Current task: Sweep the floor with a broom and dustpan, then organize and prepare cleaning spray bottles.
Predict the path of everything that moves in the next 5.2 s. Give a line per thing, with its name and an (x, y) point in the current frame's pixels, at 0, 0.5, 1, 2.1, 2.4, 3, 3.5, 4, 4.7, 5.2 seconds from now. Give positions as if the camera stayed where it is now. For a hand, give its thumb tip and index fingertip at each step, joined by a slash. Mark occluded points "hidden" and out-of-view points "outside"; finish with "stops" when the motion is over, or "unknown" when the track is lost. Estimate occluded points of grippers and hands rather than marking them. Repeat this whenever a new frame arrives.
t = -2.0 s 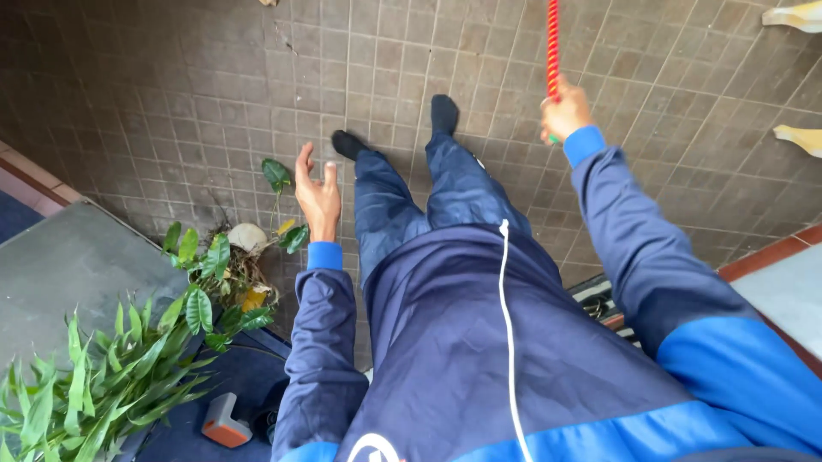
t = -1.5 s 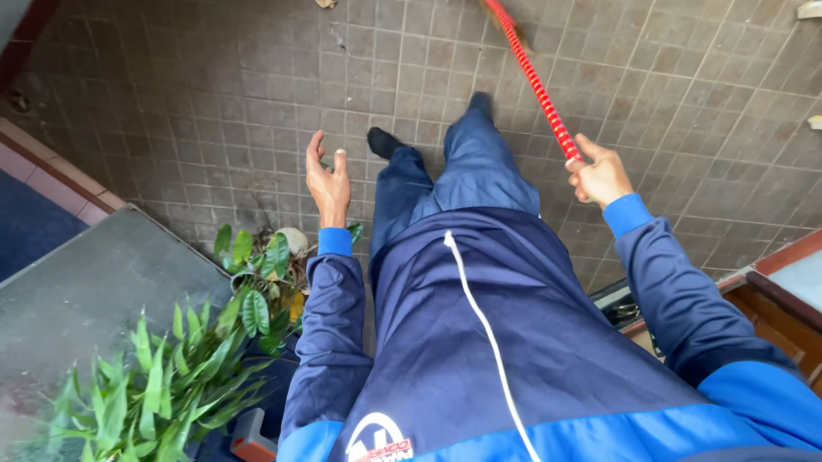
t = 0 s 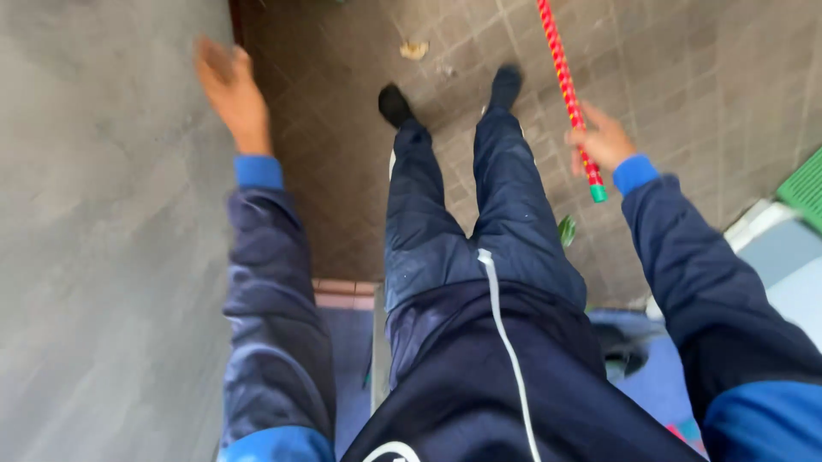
broom with red patterned handle: (555, 45) (488, 59) (477, 79) (632, 99) (580, 103) (539, 160) (446, 176) (421, 191) (380, 186) (416, 196)
green dustpan with orange handle: hidden hidden hidden (327, 106) (342, 95) (339, 99) (329, 123) (321, 135) (294, 154) (282, 173)
dry yellow-brown leaf: (414, 50) (414, 50) (414, 50) (414, 50) (414, 50) hidden hidden hidden hidden (274, 112)
right hand: (573, 135)/(585, 97) (490, 85)/(495, 60) (499, 183)/(507, 156) (637, 63)/(631, 72) (580, 105)/(587, 89) (532, 206)/(544, 188) (443, 204)/(452, 187) (428, 246)/(437, 219) (387, 227)/(395, 205) (423, 238)/(426, 212)

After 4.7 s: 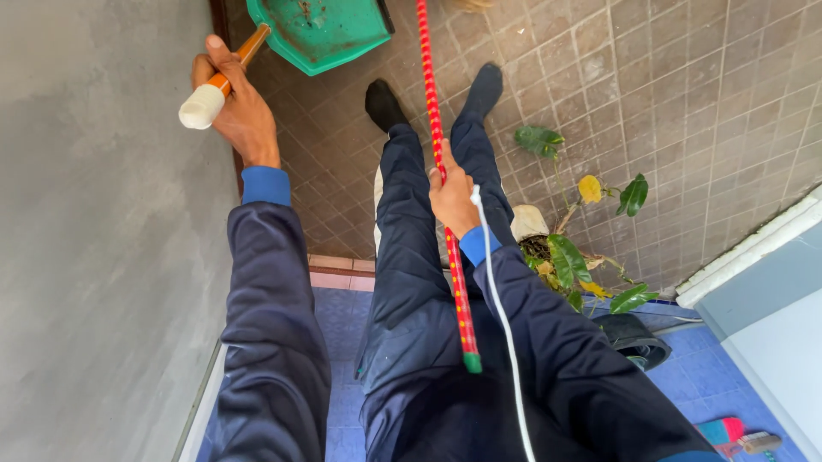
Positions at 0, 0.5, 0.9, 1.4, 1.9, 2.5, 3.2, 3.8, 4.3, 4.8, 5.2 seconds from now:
broom with red patterned handle: (433, 109) (498, 115) (461, 136) (461, 201) (460, 227) (446, 267) (437, 281) (560, 198) outside outside outside
green dustpan with orange handle: (319, 31) (297, 66) (315, 123) (325, 179) (334, 236) (330, 258) (335, 253) (382, 173) outside outside outside
dry yellow-brown leaf: hidden (273, 31) (293, 94) (308, 136) (325, 195) (323, 216) (326, 228) (362, 130) outside outside outside
left hand: (216, 43)/(236, 76) (205, 106)/(230, 125) (243, 177)/(264, 182) (267, 233)/(285, 231) (298, 281)/(313, 280) (306, 306)/(322, 301) (313, 302)/(326, 297) (281, 214)/(284, 207) outside outside outside
right hand: (439, 170)/(452, 138) (506, 178)/(515, 137) (470, 169)/(478, 131) (516, 245)/(512, 214) (477, 236)/(479, 210) (478, 270)/(472, 246) (502, 307)/(490, 278) (576, 169)/(559, 170) outside outside outside

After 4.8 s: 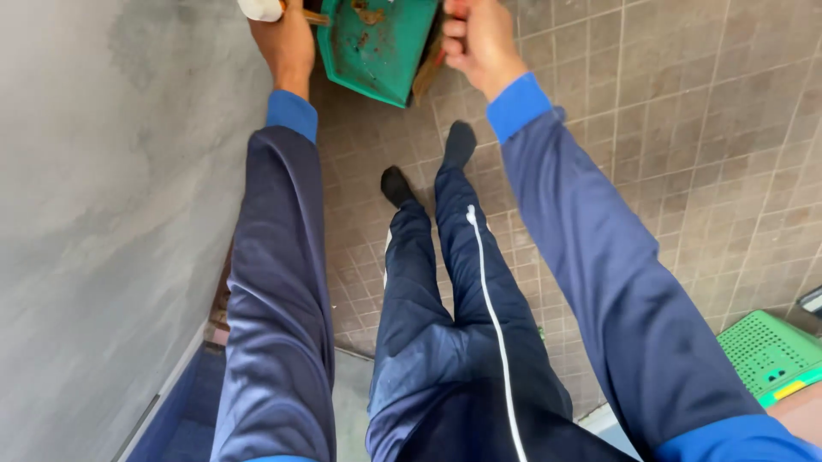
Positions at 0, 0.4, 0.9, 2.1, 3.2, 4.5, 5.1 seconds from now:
broom with red patterned handle: (443, 32) outside outside hidden hidden hidden hidden
green dustpan with orange handle: (370, 45) (352, 28) (368, 11) hidden hidden hidden hidden
dry yellow-brown leaf: (367, 13) (367, 4) outside hidden hidden hidden hidden
left hand: outside outside (380, 66)/(376, 50) outside outside outside outside
right hand: outside/(456, 11) outside (542, 41)/(523, 19) outside outside outside outside

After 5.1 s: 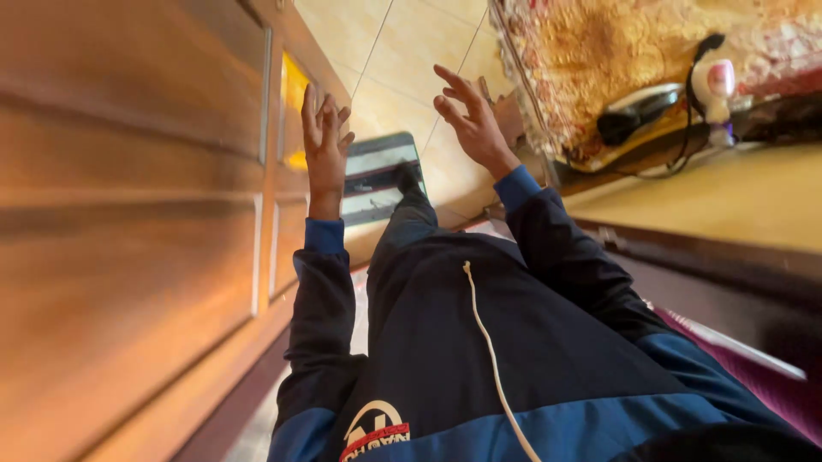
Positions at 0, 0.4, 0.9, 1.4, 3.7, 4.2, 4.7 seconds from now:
brown wooden panelled door: (161, 193) (161, 193) (161, 193) (130, 68) (168, 250) (144, 206) (140, 182)
left hand: (327, 113)/(312, 89) outside outside outside unknown
right hand: (436, 102)/(436, 72) outside outside outside (82, 67)/(59, 72) (65, 112)/(70, 106) (51, 93)/(56, 90)

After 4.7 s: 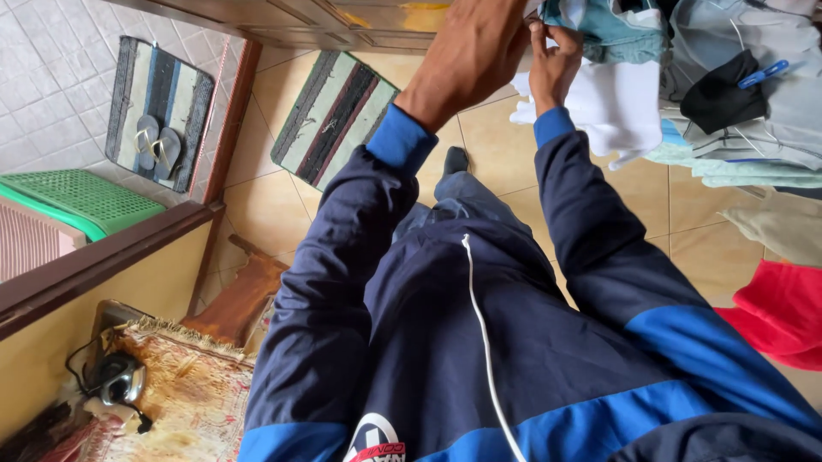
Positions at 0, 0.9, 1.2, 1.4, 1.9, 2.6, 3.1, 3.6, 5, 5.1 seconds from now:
brown wooden panelled door: (334, 18) (346, 24) (355, 18) (364, 14) (338, 0) stops
left hand: (514, 31)/outside (509, 62)/outside (507, 47)/outside (502, 46)/outside (506, 35)/(504, 8) (533, 21)/(530, 9) (529, 17)/(530, 14) (531, 23)/(527, 12) (509, 6)/outside (509, 8)/(511, 3)
right hand: (534, 24)/(539, 29) (546, 25)/(553, 17) (537, 22)/(545, 20) (527, 22)/(531, 18) (526, 9)/(530, 7) (549, 16)/(545, 16) (541, 13)/(542, 4) stops

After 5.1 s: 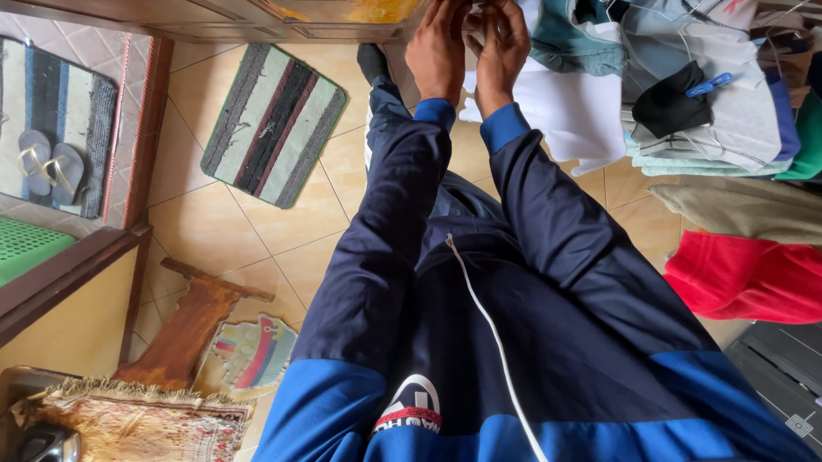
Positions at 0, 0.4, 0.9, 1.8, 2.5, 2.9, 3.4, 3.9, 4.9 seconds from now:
left hand: (463, 8)/(464, 2) (423, 37)/(412, 35) (232, 196)/(230, 190) (66, 282)/(64, 270) outside outside outside unknown
right hand: (488, 11)/(489, 1) (472, 43)/(479, 27) (306, 113)/(300, 107) (95, 153)/(115, 159) outside outside outside unknown

